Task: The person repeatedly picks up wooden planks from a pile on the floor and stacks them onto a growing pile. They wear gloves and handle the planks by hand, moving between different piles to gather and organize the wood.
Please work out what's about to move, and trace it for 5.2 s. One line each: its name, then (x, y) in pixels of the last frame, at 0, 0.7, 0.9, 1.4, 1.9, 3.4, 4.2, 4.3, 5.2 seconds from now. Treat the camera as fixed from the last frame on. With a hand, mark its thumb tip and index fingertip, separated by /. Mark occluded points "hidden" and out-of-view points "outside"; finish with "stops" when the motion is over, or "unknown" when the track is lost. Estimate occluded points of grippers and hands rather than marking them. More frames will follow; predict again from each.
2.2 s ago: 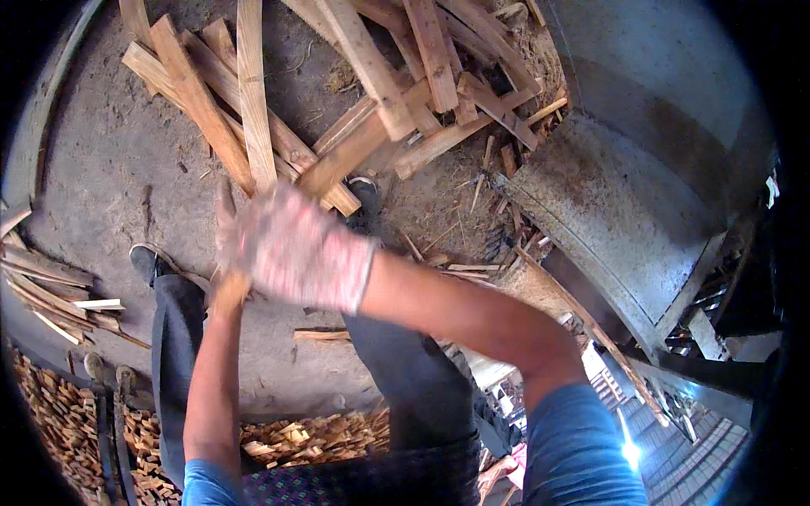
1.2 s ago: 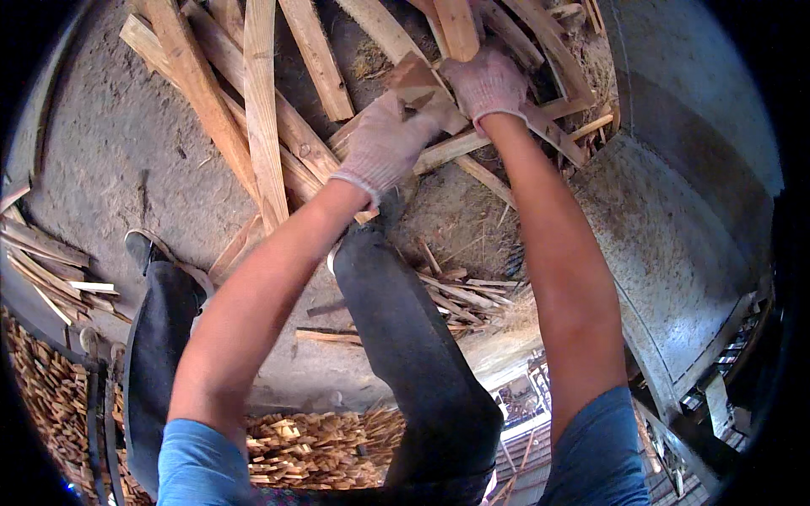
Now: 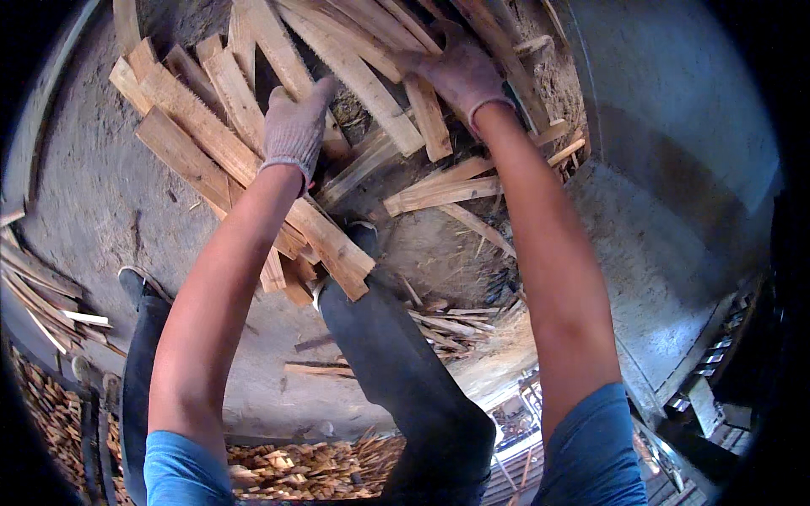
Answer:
large bundle of wooden planks: (234, 158) (234, 158) (234, 158) (234, 158) (234, 158) (221, 182) (242, 172) (242, 172) (230, 159)
small bunch of pale planks: (361, 57) (351, 109) (365, 121) (321, 194) (259, 201) hidden hidden hidden hidden
pair of tan planks: (462, 186) (462, 186) (462, 186) (462, 186) (462, 186) (462, 186) (462, 186) (462, 186) (351, 158)
left hand: (333, 82)/(301, 93) (314, 65)/(294, 78) (319, 63)/(312, 67) (296, 169)/(298, 161) (252, 248)/(250, 240) (251, 244)/(241, 241) (236, 236)/(195, 219) (235, 237)/(195, 219) (234, 239)/(222, 219)
right hand: (398, 61)/(434, 29) (371, 113)/(361, 109) (380, 108)/(361, 109) (348, 215)/(335, 210) (293, 237)/(313, 198) (461, 270)/(481, 240) (442, 368)/(460, 354) (443, 330)/(458, 317) (345, 274)/(374, 242)

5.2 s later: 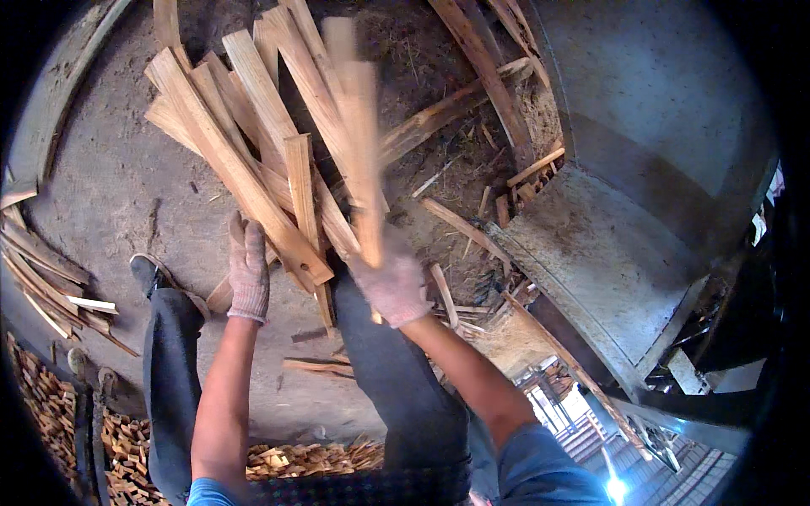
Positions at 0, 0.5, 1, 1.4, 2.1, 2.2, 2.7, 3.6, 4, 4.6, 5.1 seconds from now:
large bundle of wooden planks: (253, 158) (253, 166) (258, 162) (264, 154) (245, 182) (249, 181) (231, 231) (71, 445) hidden outside outside
pair of tan planks: (361, 158) (280, 169) (265, 172) (250, 164) (243, 191) (243, 193) (187, 256) hidden hidden hidden hidden
wide brown plank: (471, 51) (451, 33) (279, 138) (267, 131) (261, 160) (260, 162) (206, 223) hidden hidden hidden hidden
narrow wooden slat: hidden hidden outside (358, 45) (292, 149) (291, 153) (249, 209) hidden hidden hidden hidden
left hand: (255, 226)/(240, 212) (306, 216)/(245, 208) (288, 204)/(239, 198) (296, 206)/(249, 206) (194, 219)/(230, 203) (204, 223)/(235, 206) (151, 245)/(206, 221) unknown
right hand: (350, 260)/(373, 233) (459, 87)/(474, 86) (377, 64)/(400, 51) (369, 64)/(387, 58) (296, 138)/(283, 153) (290, 139)/(279, 154) (254, 149)/(235, 178) unknown

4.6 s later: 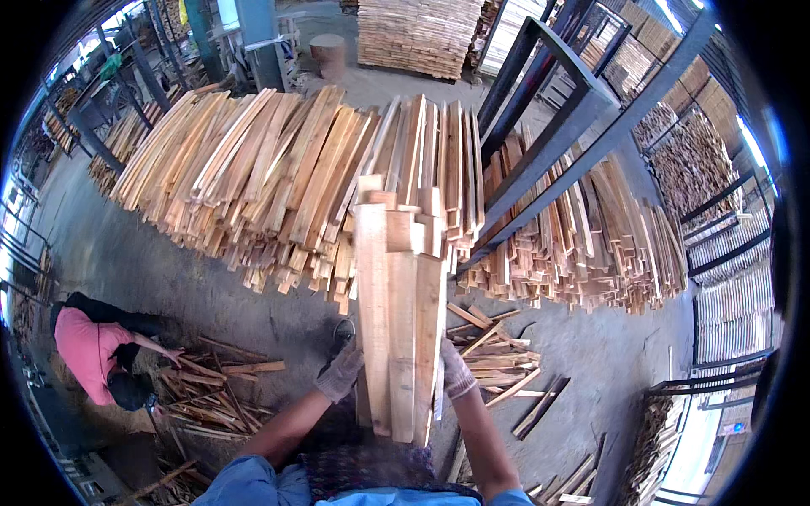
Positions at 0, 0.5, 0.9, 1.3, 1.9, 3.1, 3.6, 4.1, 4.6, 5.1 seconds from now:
large bundle of wooden planks: (399, 310) (363, 167) (363, 155) (372, 153) (379, 151) hidden hidden hidden hidden hidden
left hand: (362, 353)/(363, 329) (337, 172)/(335, 158) (352, 171)/(321, 152) (364, 170)/(326, 156) (365, 172)/(326, 156) (370, 171)/(367, 152) (450, 391)/(468, 378) (441, 377)/(435, 369) (478, 398)/(475, 389) (460, 447)/(457, 438)
right hand: (433, 337)/(415, 336) (404, 143)/(387, 156) (383, 160)/(405, 157) (402, 188)/(414, 170) (402, 189)/(413, 171) (335, 492)/(328, 495) (324, 491)/(330, 486) outside/(367, 502) outside outside

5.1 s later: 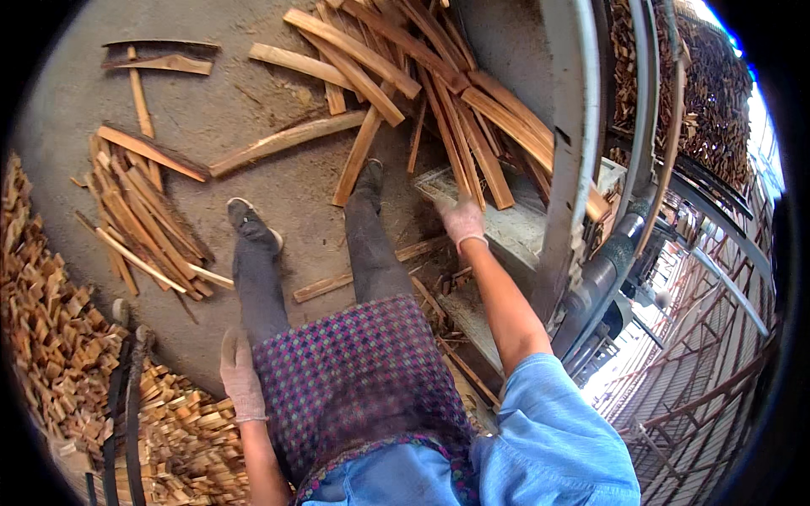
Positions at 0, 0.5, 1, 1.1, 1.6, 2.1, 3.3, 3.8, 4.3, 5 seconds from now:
bark-edged plank: (445, 133) (445, 133) (435, 129) (433, 127) (426, 129) (283, 157) (161, 218) (171, 215) (305, 183) (629, 375)
flat orange-brown plank: (483, 152) (474, 145) (463, 136) (460, 134) (459, 138) (438, 132) (337, 191) (261, 119) hidden hidden
left hand: (243, 343)/(234, 330) (434, 193)/(416, 188) (462, 190)/(451, 180) (460, 190)/(443, 175) (449, 166)/(452, 165) (273, 278)/(314, 258) (239, 283)/(210, 289) (259, 285)/(227, 289) (302, 326)/(276, 297) (409, 252)/(388, 197)
right hand: (437, 203)/(461, 189) (474, 161)/(496, 172) (464, 162)/(475, 158) (467, 161)/(477, 157) (474, 152)/(480, 151) (439, 170)/(454, 168) (348, 229)/(349, 233) (298, 200)/(310, 186) (325, 282)/(326, 267) (562, 420)/(583, 383)

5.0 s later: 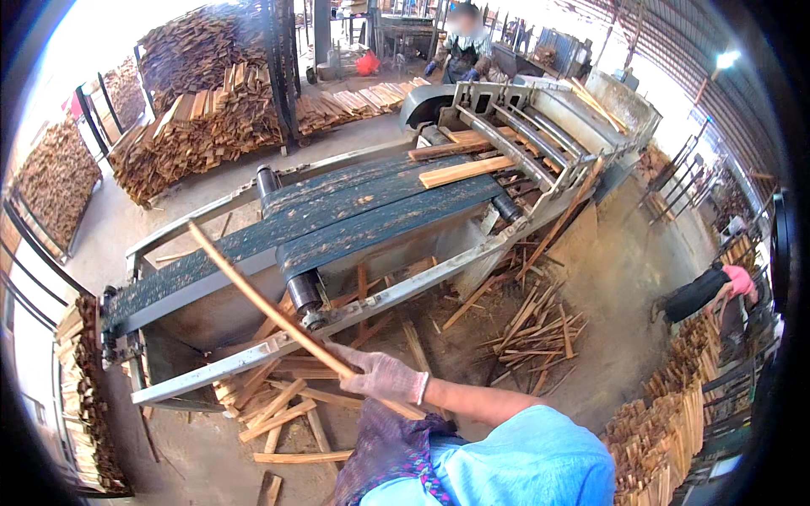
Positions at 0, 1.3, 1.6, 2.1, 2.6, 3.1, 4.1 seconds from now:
bark-edged plank: (289, 326) (432, 160) (421, 159) (425, 181) hidden hidden hidden
light wooden plank: hidden hidden hidden hidden hidden (304, 397) (334, 387)
light wooden plank: hidden hidden hidden hidden hidden (315, 378) (337, 356)
left hand: (283, 453)/(274, 450) (309, 393)/(305, 396) (309, 403)/(306, 406) (317, 379)/(314, 384) (319, 424)/(319, 428) (378, 498)/(375, 498) (357, 398)/(355, 403)
right hand: (345, 384)/(331, 345) (423, 171)/(437, 156) (407, 180)/(426, 164) (420, 212)/(433, 197) (419, 134)/(419, 122) (380, 392)/(375, 384) (360, 370)/(365, 359)

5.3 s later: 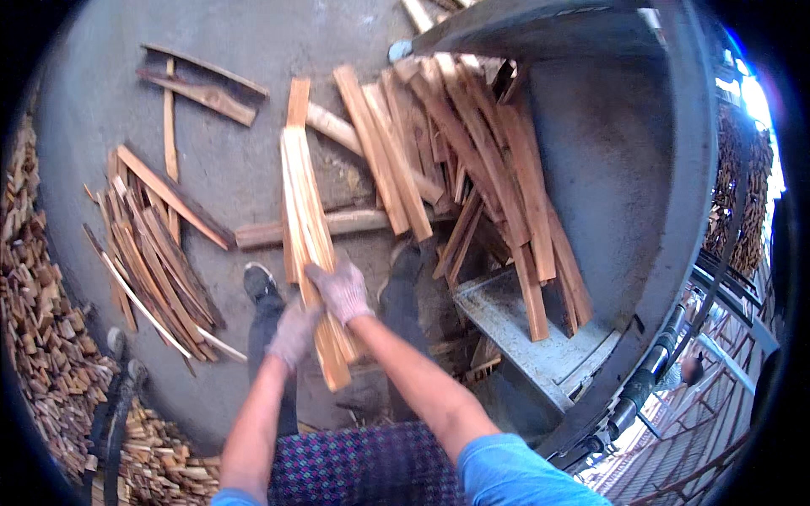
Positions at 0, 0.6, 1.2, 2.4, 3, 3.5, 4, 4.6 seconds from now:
light wooden plank: (310, 272) (300, 197) (300, 197) (300, 197) (300, 197) (261, 167) (287, 169) (287, 169)
light wooden plank: (316, 234) (310, 170) (310, 170) (310, 170) (310, 170) hidden hidden hidden
long tan plank: (529, 190) (521, 169) (516, 183) (321, 177) (320, 183) (287, 187) (309, 185) (309, 185)
bunch of tan planks: (383, 152) (383, 152) (383, 152) (383, 152) (370, 183) (320, 203) (347, 188) (347, 188)
brown wooden plank: hidden hidden hidden hidden hidden (408, 169) (415, 171) (424, 178)
wide reddish plank: hidden hidden hidden hidden hidden (529, 200) (529, 200) (532, 217)
left hand: (321, 312)/(322, 303) (403, 258)/(390, 242) (472, 250)/(464, 245) (335, 238)/(300, 216) (358, 180)/(325, 174) (277, 196)/(265, 202) (411, 234)/(395, 225) (503, 274)/(488, 269)
right hand: (309, 268)/(329, 259) (503, 214)/(541, 185) (502, 214)/(540, 187) (425, 168)/(454, 148) (383, 171)/(398, 171) (330, 224)/(348, 209) (444, 221)/(452, 211) (535, 236)/(558, 232)

